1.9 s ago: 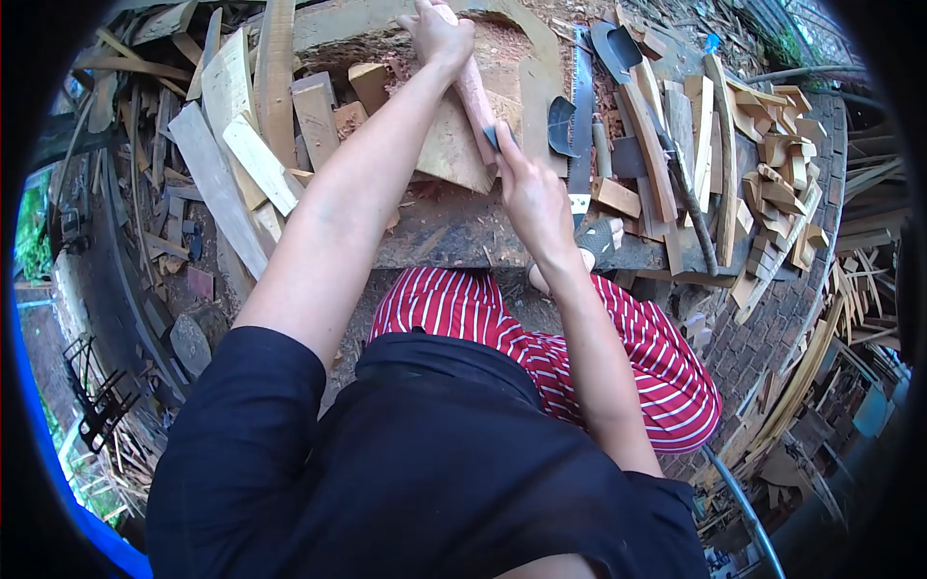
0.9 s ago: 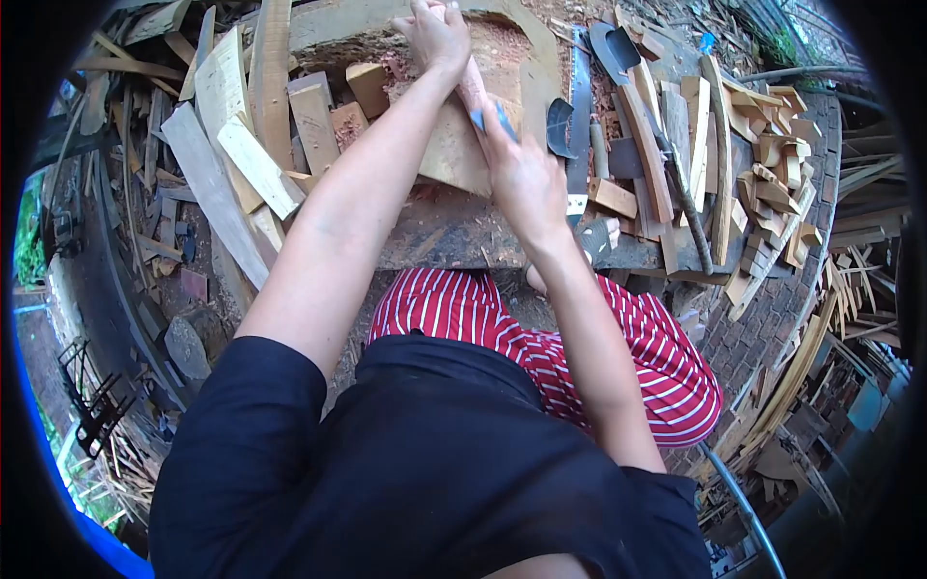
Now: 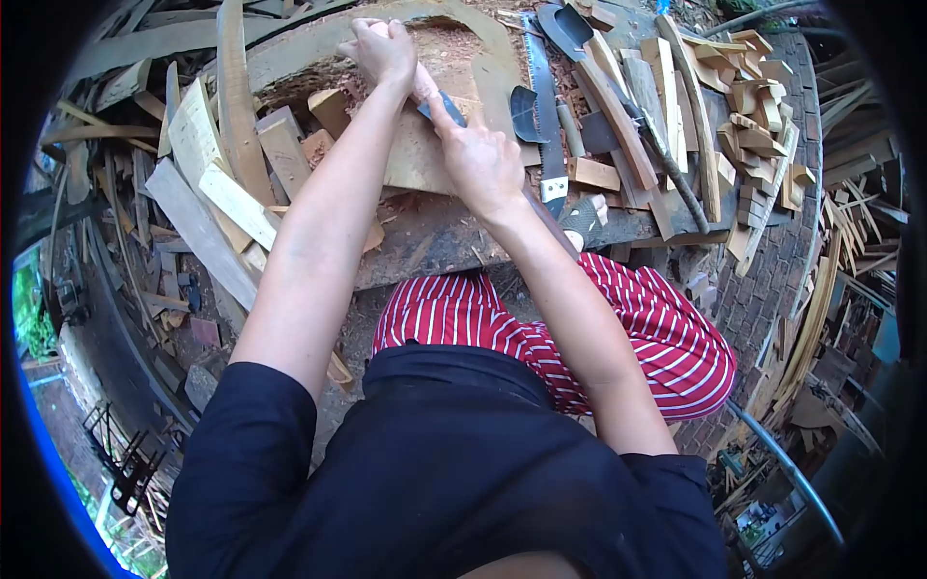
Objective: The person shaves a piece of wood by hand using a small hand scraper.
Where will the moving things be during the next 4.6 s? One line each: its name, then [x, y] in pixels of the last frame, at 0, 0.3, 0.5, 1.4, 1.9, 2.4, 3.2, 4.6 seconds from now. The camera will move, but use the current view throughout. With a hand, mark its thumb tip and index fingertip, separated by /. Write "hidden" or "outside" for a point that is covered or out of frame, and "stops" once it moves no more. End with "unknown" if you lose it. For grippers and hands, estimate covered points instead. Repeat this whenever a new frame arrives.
pinkish rounded wooden stick: [423, 87] [421, 87] [422, 89] [425, 97] [418, 93] [410, 97] [413, 110] [408, 111]
long-handled steel scraper knife: [446, 111] [448, 109] [456, 123] [465, 134] [449, 111] [437, 123] [450, 144] [435, 143]
left hand: [398, 23]/[372, 24] [392, 26]/[370, 29] [395, 23]/[375, 26] [407, 23]/[384, 25] [411, 25]/[394, 22] [406, 22]/[398, 30] [398, 26]/[396, 29] [390, 22]/[383, 30]
right hand: [462, 137]/[437, 97] [459, 137]/[441, 100] [455, 145]/[448, 110] [453, 150]/[452, 113] [449, 135]/[442, 101] [437, 150]/[430, 109] [440, 156]/[442, 124] [445, 165]/[429, 126]

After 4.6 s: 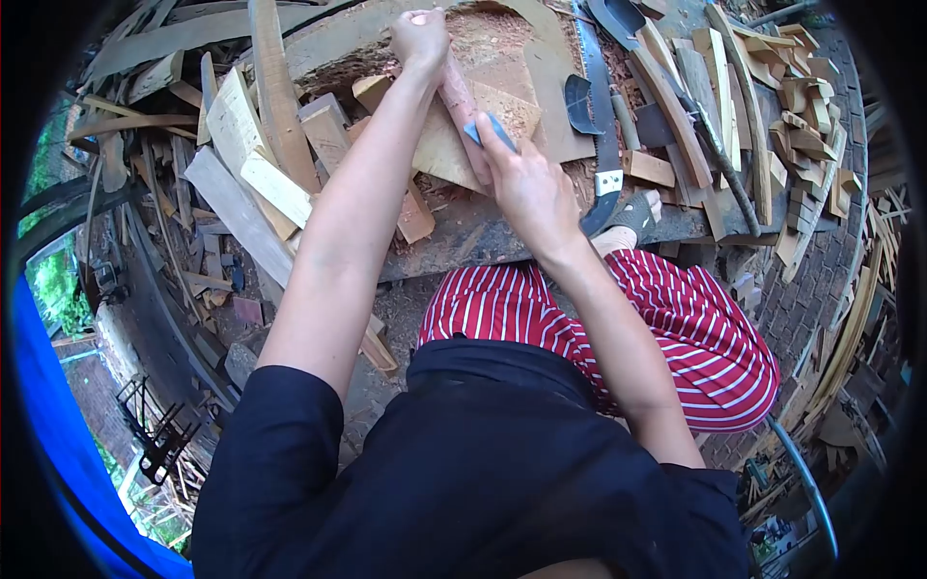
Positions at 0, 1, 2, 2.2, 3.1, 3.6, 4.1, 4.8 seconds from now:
long-handled steel scraper knife: [490, 135] [492, 139] [486, 132] [486, 140] [488, 127] [482, 121] [479, 128] [479, 110]
right hand: [500, 158]/[482, 116] [494, 151]/[481, 113] [487, 159]/[478, 121] [490, 160]/[478, 122] [489, 144]/[477, 107] [490, 155]/[475, 116] [477, 147]/[464, 110] [482, 140]/[469, 101]

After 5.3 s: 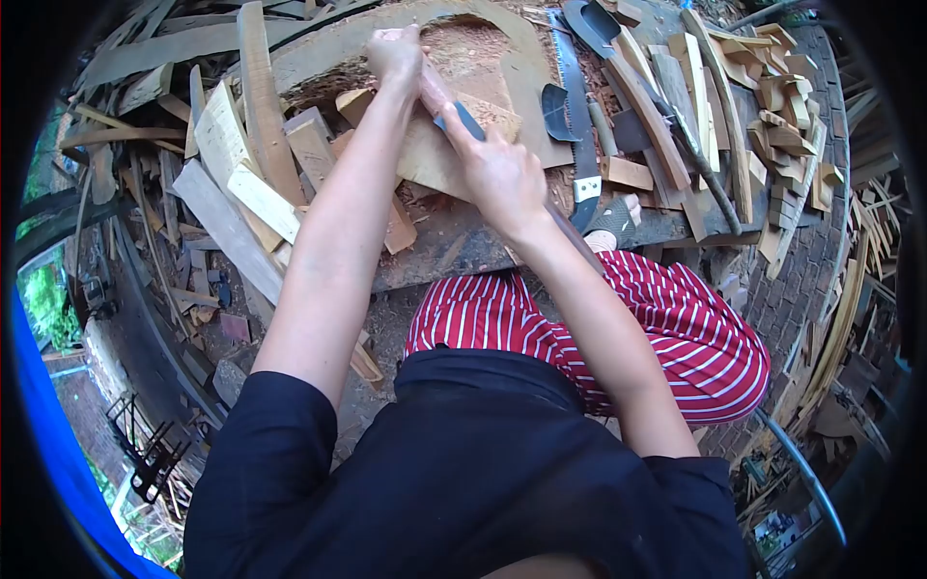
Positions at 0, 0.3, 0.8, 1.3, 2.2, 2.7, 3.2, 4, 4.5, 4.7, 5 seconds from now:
long-handled steel scraper knife: [462, 123] [460, 120] [468, 135] [462, 129] [447, 112] [460, 125] [464, 132] [450, 118] [461, 127] [471, 142] [473, 140]
right hand: [479, 151]/[447, 106] [479, 152]/[447, 108] [470, 155]/[457, 121] [459, 152]/[451, 118] [465, 143]/[437, 103] [479, 154]/[450, 112] [478, 152]/[446, 112] [455, 147]/[446, 112] [461, 157]/[453, 118] [468, 161]/[454, 123] [460, 159]/[455, 122]

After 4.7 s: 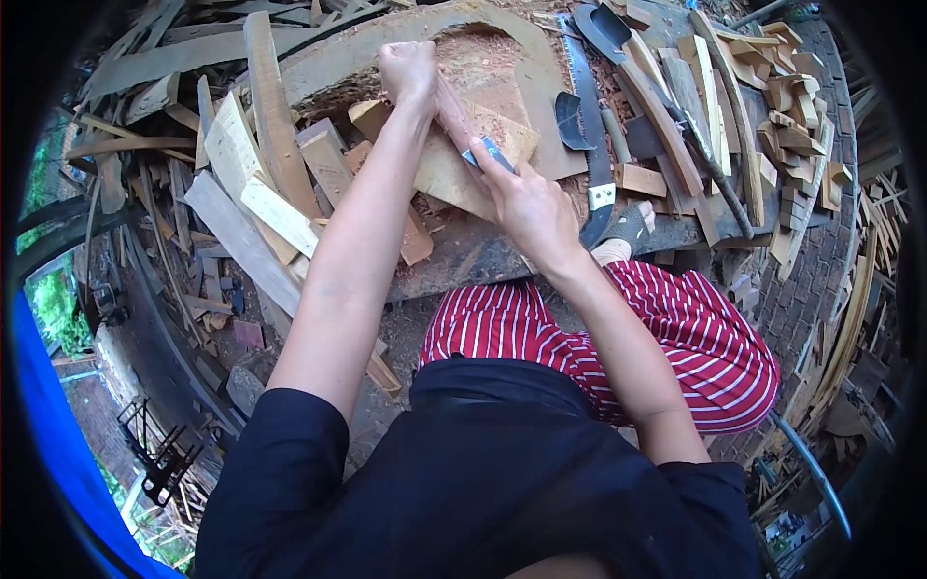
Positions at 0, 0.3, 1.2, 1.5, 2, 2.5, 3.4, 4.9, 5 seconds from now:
pinkish rounded wooden stick: [452, 119] [454, 119] [444, 106] [441, 105] [456, 121] [463, 119] [467, 124] [476, 124] [470, 114]
long-handled steel scraper knife: [488, 156] [490, 154] [472, 130] [466, 118] [494, 155] [495, 146] [507, 166] [517, 162] [504, 144]
left hand: [430, 46]/[409, 47] [429, 45]/[410, 47] [428, 45]/[408, 45] [427, 44]/[410, 46] [422, 38]/[414, 47] [430, 38]/[422, 46] [431, 35]/[421, 46] [442, 48]/[435, 39] [439, 48]/[435, 40]
right hand: [485, 176]/[471, 137] [478, 173]/[471, 135] [477, 156]/[462, 115] [469, 145]/[461, 112] [502, 180]/[496, 143] [514, 172]/[492, 130] [513, 186]/[494, 139] [527, 188]/[502, 138] [518, 175]/[496, 129]

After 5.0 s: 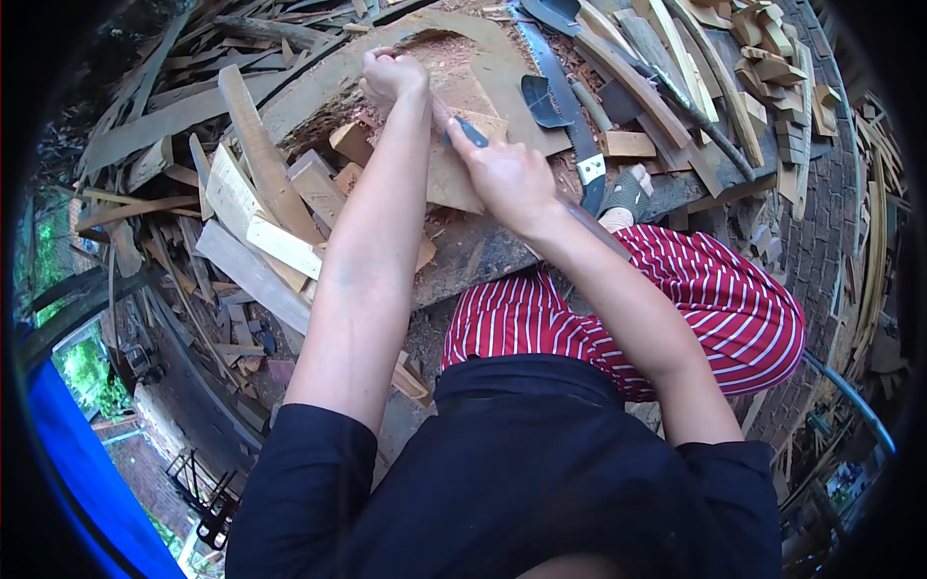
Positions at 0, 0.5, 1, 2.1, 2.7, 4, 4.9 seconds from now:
pinkish rounded wooden stick: [440, 117] [449, 125] [450, 125] [438, 118] [424, 125] stops
long-handled steel scraper knife: [469, 136] [483, 153] [483, 152] [469, 137] [472, 149] [486, 169] [466, 147]
left hand: [395, 63]/[389, 56] [397, 63]/[390, 57] [400, 58]/[392, 52] [397, 63]/[389, 58] [379, 58]/[375, 69] [375, 58]/[374, 61] [391, 61]/[387, 65]
right hand: [490, 162]/[458, 124] [493, 170]/[460, 130] [504, 174]/[469, 133] [491, 167]/[455, 128] [489, 173]/[455, 134] [498, 192]/[469, 154] [464, 172]/[456, 142]

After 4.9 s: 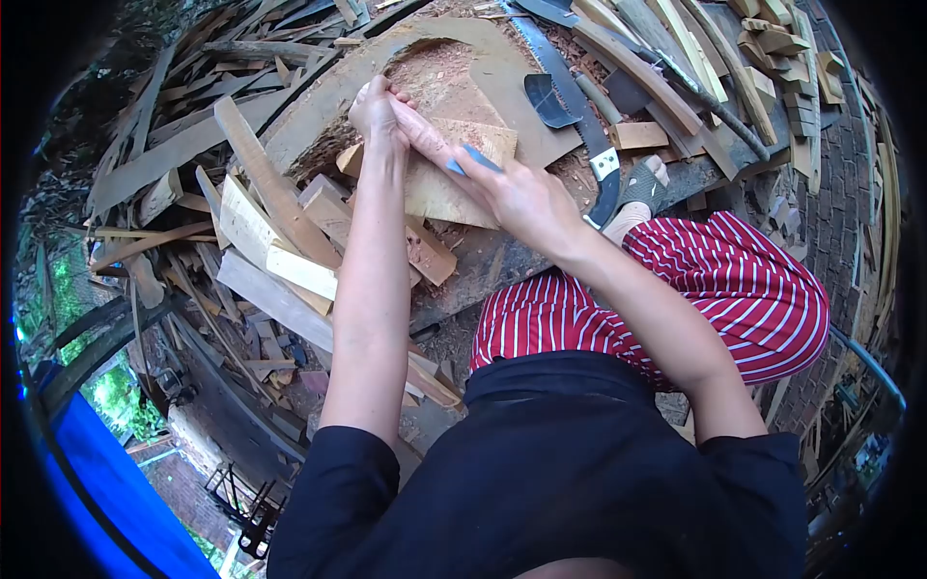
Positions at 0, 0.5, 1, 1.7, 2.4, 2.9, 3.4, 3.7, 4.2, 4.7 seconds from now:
long-handled steel scraper knife: [475, 162] [458, 153] [468, 164] [480, 154] [482, 158] [467, 139] [491, 163] [487, 158] [475, 143] [482, 150]
right hand: [476, 189]/[464, 157] [461, 184]/[453, 152] [478, 188]/[458, 158] [486, 179]/[463, 144] [476, 179]/[460, 144] [470, 168]/[458, 138] [500, 180]/[470, 147] [494, 174]/[466, 144] stops

